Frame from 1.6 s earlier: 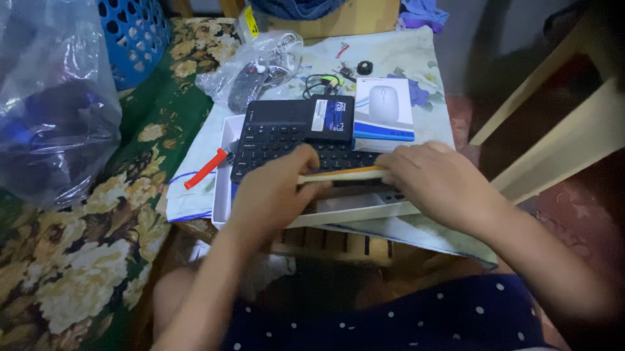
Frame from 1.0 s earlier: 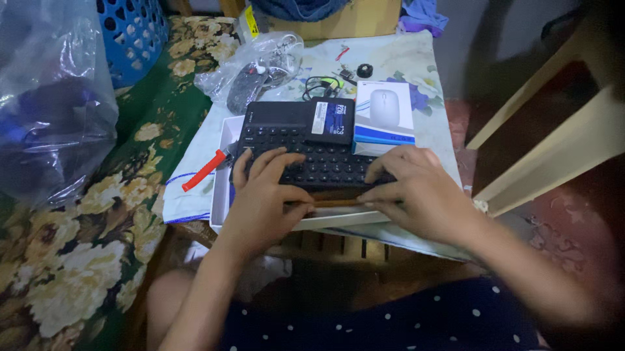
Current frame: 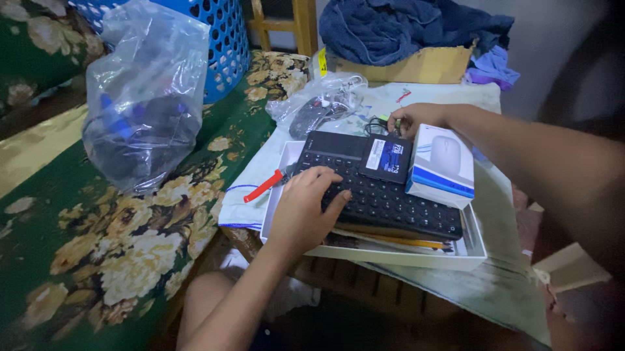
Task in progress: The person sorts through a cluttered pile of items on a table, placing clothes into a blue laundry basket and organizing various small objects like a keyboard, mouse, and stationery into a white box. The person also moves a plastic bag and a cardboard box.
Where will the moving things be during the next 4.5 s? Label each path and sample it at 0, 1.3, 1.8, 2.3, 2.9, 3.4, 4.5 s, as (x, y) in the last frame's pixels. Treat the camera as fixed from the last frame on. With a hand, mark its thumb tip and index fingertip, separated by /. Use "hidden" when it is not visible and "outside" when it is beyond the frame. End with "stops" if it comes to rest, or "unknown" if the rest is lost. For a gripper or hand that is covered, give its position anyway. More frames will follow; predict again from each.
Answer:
white shallow box: (373, 214) (373, 214) (366, 206) (303, 200) (307, 194) (303, 189) (285, 168)
black keyboard: (369, 187) (369, 187) (369, 187) (298, 168) (294, 157) stops
white and blue mouse box: (442, 165) (442, 165) (429, 163) (351, 180) (349, 160) stops
thin black cable: (381, 127) (384, 246) (266, 199) stops
red lighter: hidden hidden hidden (402, 144) (403, 115) (395, 103) (249, 126)
spool of solder wire: hidden (314, 220) (314, 220) hidden hidden hidden (213, 148)
left hand: (346, 195)/(336, 181) (374, 269)/(388, 202) (308, 220)/(258, 214) (234, 165)/(209, 156) (241, 151)/(219, 139) (231, 145)/(211, 130) (230, 124)/(236, 140)
right hand: (406, 141)/(393, 135) (451, 173)/(439, 169) (458, 141)/(425, 144) (402, 172)/(397, 167) (400, 136)/(403, 127) (384, 115)/(382, 113) (246, 146)/(260, 131)

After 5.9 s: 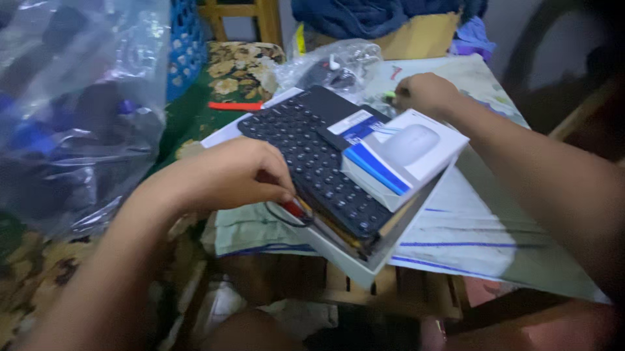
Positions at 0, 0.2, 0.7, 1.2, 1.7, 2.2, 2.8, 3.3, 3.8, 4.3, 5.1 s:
red lighter: (294, 208) (275, 187) (258, 171) stops
small neon green stick: (390, 96) (404, 71) (296, 149) (314, 217) stops
small black stick: (409, 103) (409, 103) (409, 103) (403, 92) (362, 93) hidden hidden hidden hidden hidden hidden
small metal clip: (403, 97) (403, 97) (403, 97) (403, 97) (403, 97) (403, 97) (388, 85) (376, 71) hidden hidden hidden
small round black object: (423, 93) (423, 93) (423, 93) (423, 93) (423, 93) (423, 93) (423, 93) (419, 80) (416, 70) (414, 61) hidden
left hand: (285, 201)/(291, 198) (284, 202)/(288, 197) (252, 163)/(255, 145) (283, 164)/(275, 167) (253, 161)/(253, 135) (272, 228)/(268, 193) (284, 205)/(271, 201) (265, 174)/(243, 171) (282, 202)/(262, 188) (263, 169)/(256, 153) (243, 165)/(242, 154)
right hand: (397, 105)/(401, 96) (407, 75)/(409, 73) (285, 163)/(301, 149) (408, 97)/(413, 94) (370, 93)/(371, 88) (294, 227)/(294, 222) (380, 119)/(384, 117) (375, 86)/(368, 76) (394, 80)/(391, 80) (406, 73)/(408, 64) (395, 64)/(400, 68)

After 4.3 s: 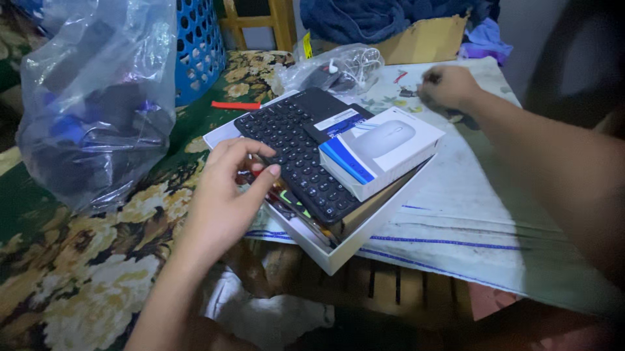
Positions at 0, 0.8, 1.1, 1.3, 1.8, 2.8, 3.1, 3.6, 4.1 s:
small round black object: (432, 77) hidden hidden hidden (401, 67) (334, 213) (313, 207) (344, 225) hidden
left hand: (275, 172)/(269, 158) (258, 169)/(257, 158) (259, 173)/(260, 164) (259, 178)/(259, 167) (290, 212)/(287, 211) (316, 231)/(306, 206) (319, 227)/(309, 202) (316, 218)/(312, 204) (302, 164)/(291, 142)
right hand: (423, 88)/(425, 80) (413, 80)/(418, 84) (405, 93)/(422, 92) (407, 92)/(419, 87) (379, 90)/(377, 89) (339, 232)/(312, 204) (332, 222)/(330, 206) (352, 199)/(352, 190) (402, 96)/(397, 86)

